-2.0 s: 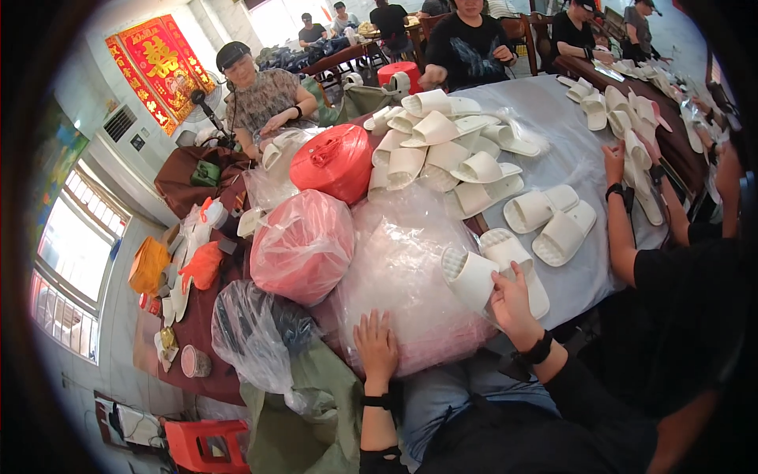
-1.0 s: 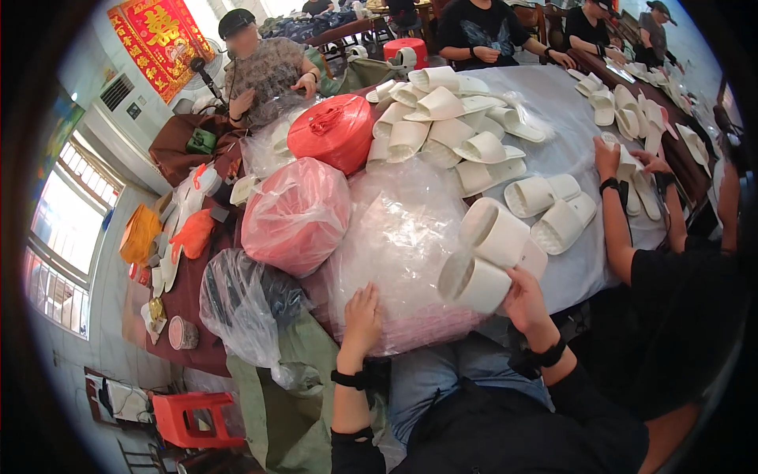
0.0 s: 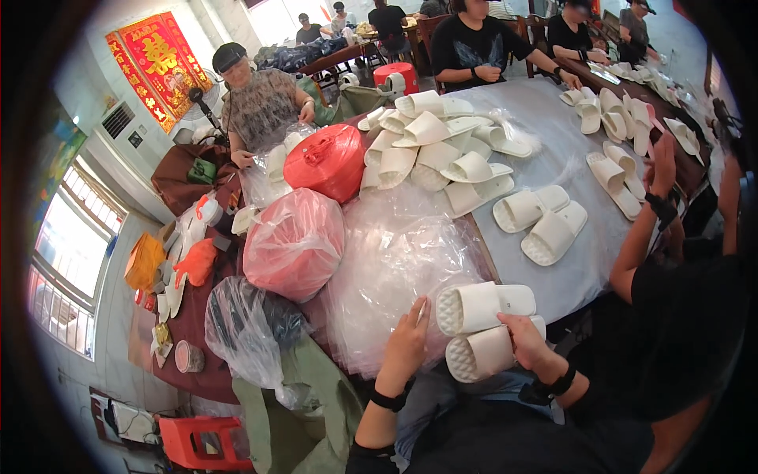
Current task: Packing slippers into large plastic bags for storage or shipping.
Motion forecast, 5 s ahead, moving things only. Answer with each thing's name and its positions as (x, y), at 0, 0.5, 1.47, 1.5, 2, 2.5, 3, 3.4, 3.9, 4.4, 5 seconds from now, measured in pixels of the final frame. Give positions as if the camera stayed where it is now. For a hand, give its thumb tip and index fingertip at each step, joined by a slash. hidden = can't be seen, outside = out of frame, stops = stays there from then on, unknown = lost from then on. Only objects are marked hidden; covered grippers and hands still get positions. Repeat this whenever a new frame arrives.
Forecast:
pair of white slippers: (488, 328) (485, 337) (480, 292) (481, 291) (474, 274) (466, 276) (447, 291) (427, 279) (427, 276) (425, 281) (422, 283)
clear plastic bag: (400, 270) (406, 267) (441, 260) (441, 260) (455, 243) (455, 247) (440, 274) (421, 269) (421, 269) (417, 271) (418, 276)
left hand: (420, 333)/(428, 301) (433, 332)/(428, 297) (437, 341)/(449, 310) (438, 342)/(453, 311) (450, 351)/(477, 332) (407, 310)/(373, 290) (386, 313)/(399, 293) (402, 313)/(412, 302) (416, 313)/(418, 298) (413, 314)/(415, 298) (410, 313)/(412, 300)
right hand: (496, 318)/(484, 322) (495, 320)/(485, 327) (482, 303)/(467, 290) (483, 303)/(467, 289) (488, 296)/(473, 276) (479, 297)/(463, 284) (457, 302)/(436, 295) (440, 284)/(418, 278) (434, 274)/(416, 266) (444, 325)/(434, 307) (443, 333)/(434, 305)

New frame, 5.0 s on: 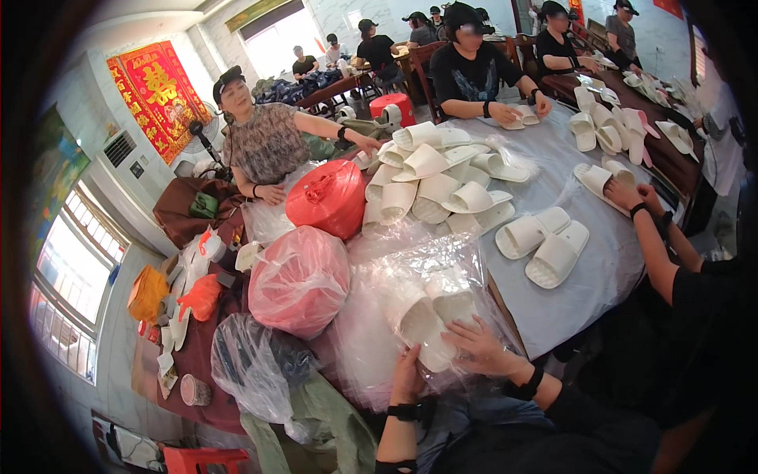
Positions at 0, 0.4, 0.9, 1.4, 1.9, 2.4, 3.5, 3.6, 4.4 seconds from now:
pair of white slippers: (431, 315) (428, 306) (424, 298) (398, 302) (404, 303) stops
clear plastic bag: (426, 308) (424, 302) (422, 300) (405, 302) (417, 304) (419, 306) (410, 304) stops
left hand: (420, 345)/(421, 332) (435, 354)/(426, 331) (431, 351)/(424, 333) (427, 350)/(425, 334) (426, 354)/(427, 340) (426, 352)/(425, 340) (424, 353)/(423, 339) (425, 355)/(424, 339) (421, 350)/(429, 336)
right hand: (454, 363)/(444, 336) (447, 347)/(442, 325) (464, 341)/(457, 316) (445, 337)/(438, 316) (480, 370)/(476, 350) (491, 319)/(491, 305) (471, 331)/(468, 311) (460, 335)/(453, 316) (423, 357)/(418, 342)

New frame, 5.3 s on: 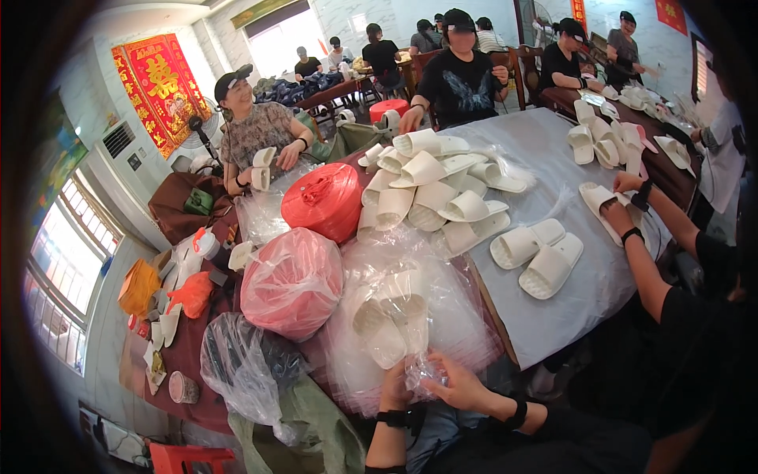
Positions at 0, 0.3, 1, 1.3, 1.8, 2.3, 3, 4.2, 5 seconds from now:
pair of white slippers: (392, 314) (393, 314) (393, 313) (393, 316) (390, 312) (389, 314) (397, 315) (260, 462) (309, 461)
clear plastic bag: (394, 316) (396, 316) (395, 316) (394, 317) (394, 317) (391, 319) (399, 319) (266, 458) (310, 461)
left hand: (411, 357)/(419, 349) (410, 357)/(420, 348) (389, 358)/(419, 347) (407, 364)/(420, 360) (406, 359)/(416, 355) (402, 358)/(414, 360) (426, 367)/(426, 355) (326, 468)/(313, 463) outside
right hand: (424, 385)/(425, 357) (419, 387)/(413, 364) (412, 402)/(404, 379) (421, 389)/(412, 371) (446, 352)/(441, 340) (433, 367)/(426, 345) (440, 371)/(436, 351) (439, 358)/(429, 335) unknown

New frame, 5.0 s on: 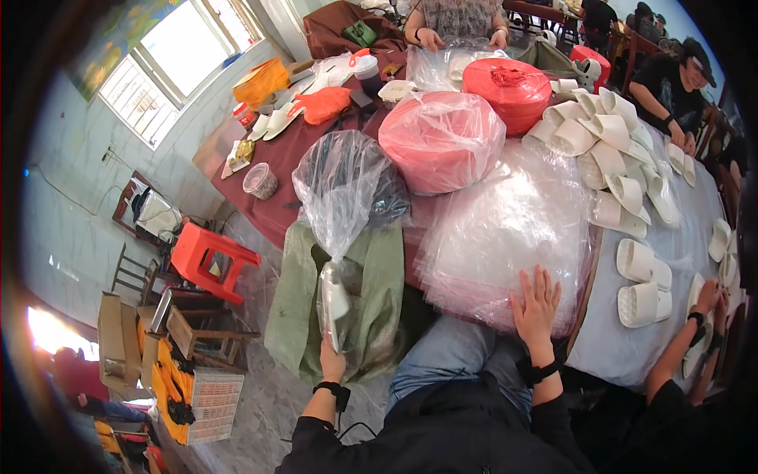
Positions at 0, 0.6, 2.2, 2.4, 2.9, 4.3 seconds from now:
pair of white slippers: (643, 282) (643, 282) (643, 282) (643, 282) (636, 291) (540, 365)
left hand: (338, 348)/(329, 322) (318, 308)/(297, 286) (495, 305)/(507, 284) (498, 307)/(510, 285) (498, 312)/(508, 284) (523, 283)/(532, 268)

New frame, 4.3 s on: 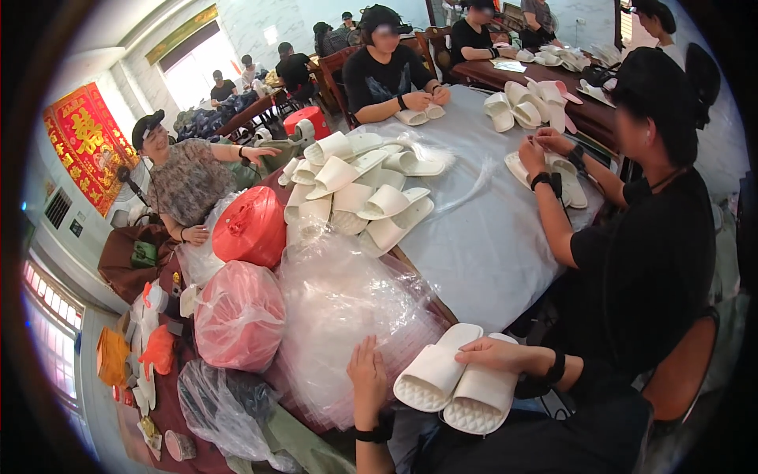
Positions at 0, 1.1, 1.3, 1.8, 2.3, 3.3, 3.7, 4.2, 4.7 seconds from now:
pair of white slippers: (459, 378) (420, 322) (411, 303) (410, 294) (380, 332) stops
clear plastic bag: (353, 314) (400, 302) (412, 301) (416, 305) (383, 328) stops
left hand: (380, 354)/(375, 338) (438, 380)/(443, 349) (454, 394)/(472, 367) (382, 380)/(344, 359) (379, 365)/(378, 353) (383, 368)/(383, 356) stops
right hand: (456, 356)/(448, 368) (447, 335)/(420, 339) (433, 316)/(408, 316) (433, 303)/(408, 295) (381, 341)/(367, 332) (386, 350)/(374, 332) (390, 338)/(376, 324) (386, 348)/(370, 336) (387, 347)/(374, 327)

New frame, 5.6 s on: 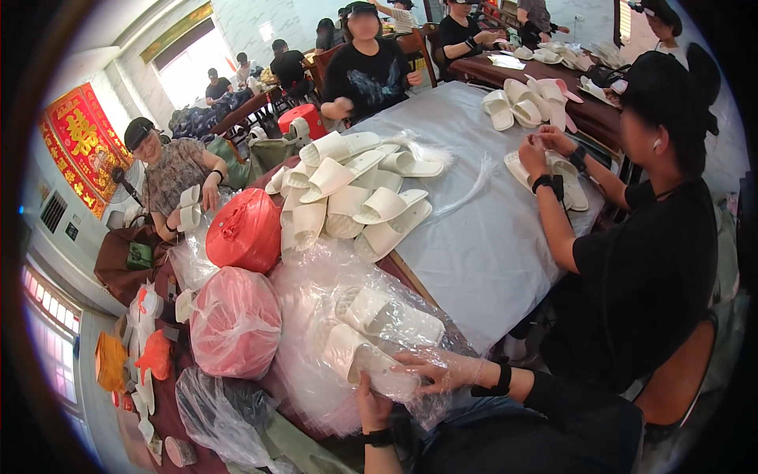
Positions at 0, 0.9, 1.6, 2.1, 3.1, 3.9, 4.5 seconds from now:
pair of white slippers: (379, 341) (369, 335) (370, 335) (370, 337) (368, 352) (252, 449) outside
clear plastic bag: (385, 338) (377, 332) (378, 339) (378, 344) (373, 357) (255, 448) outside
left hand: (362, 372)/(374, 359) (371, 379)/(373, 362) (379, 383)/(382, 365) (375, 380)/(382, 362) (385, 396)/(409, 377) (354, 431)/(345, 421) outside/(303, 473)
right hand: (415, 390)/(393, 369) (393, 383)/(375, 360) (435, 357)/(424, 344) (471, 354)/(481, 347) (431, 411)/(424, 403) (427, 371)/(416, 364) (427, 359)/(413, 356)

